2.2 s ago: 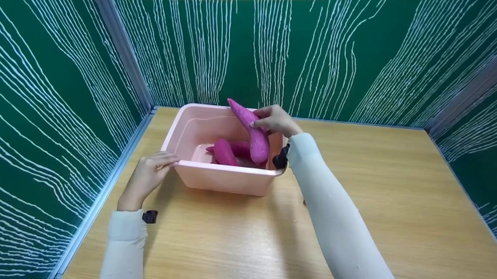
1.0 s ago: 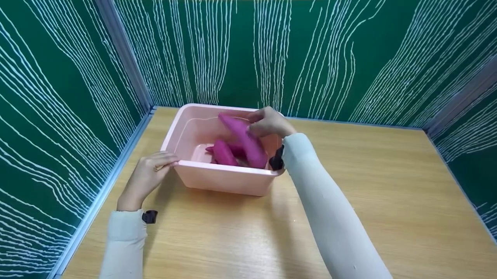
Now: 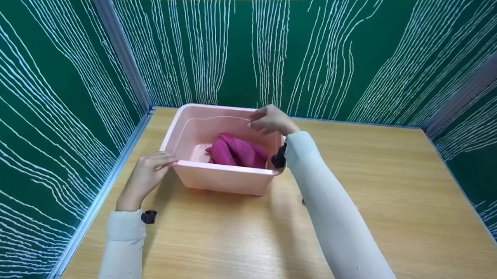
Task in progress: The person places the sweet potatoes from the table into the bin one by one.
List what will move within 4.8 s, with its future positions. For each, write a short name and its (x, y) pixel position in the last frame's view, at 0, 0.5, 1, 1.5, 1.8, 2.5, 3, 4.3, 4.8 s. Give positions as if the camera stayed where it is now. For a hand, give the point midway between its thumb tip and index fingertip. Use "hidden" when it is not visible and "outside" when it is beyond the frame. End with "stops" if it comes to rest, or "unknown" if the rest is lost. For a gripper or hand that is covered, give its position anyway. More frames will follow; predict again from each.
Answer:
right hand: (258, 122) (266, 118) (279, 114) (292, 115) (303, 118) (317, 128) (323, 141) (331, 173) (331, 180)

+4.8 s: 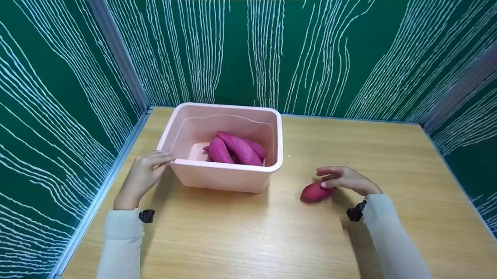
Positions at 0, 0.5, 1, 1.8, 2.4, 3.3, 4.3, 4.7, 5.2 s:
short red sweet potato: (318, 191) (319, 194) (319, 195) (320, 195) (320, 194) (321, 183) (320, 167) (316, 163) (312, 155)
right hand: (328, 177) (330, 183) (329, 188) (330, 190) (330, 189) (331, 179) (331, 161) (328, 157) (324, 148)

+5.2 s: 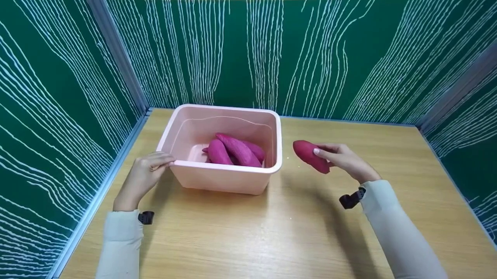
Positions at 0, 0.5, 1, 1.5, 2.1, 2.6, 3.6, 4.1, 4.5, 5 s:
short red sweet potato: (311, 157) (305, 147) (297, 136) (289, 129) (278, 123) (267, 120) (252, 116) (247, 120) (242, 122) (244, 124)
right hand: (323, 150) (317, 140) (307, 129) (299, 120) (287, 115) (276, 112) (261, 109) (255, 113) (251, 116) (252, 118)

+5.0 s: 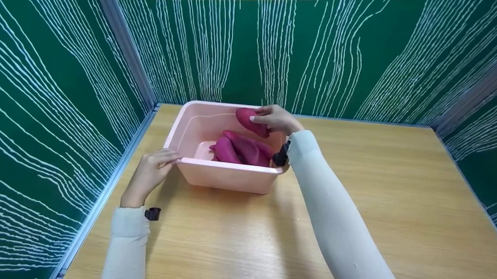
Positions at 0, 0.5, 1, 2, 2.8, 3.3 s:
short red sweet potato: (252, 122) (253, 123) (254, 134) stops
right hand: (261, 117) (261, 117) (261, 117) (262, 117) (269, 116) (281, 116)

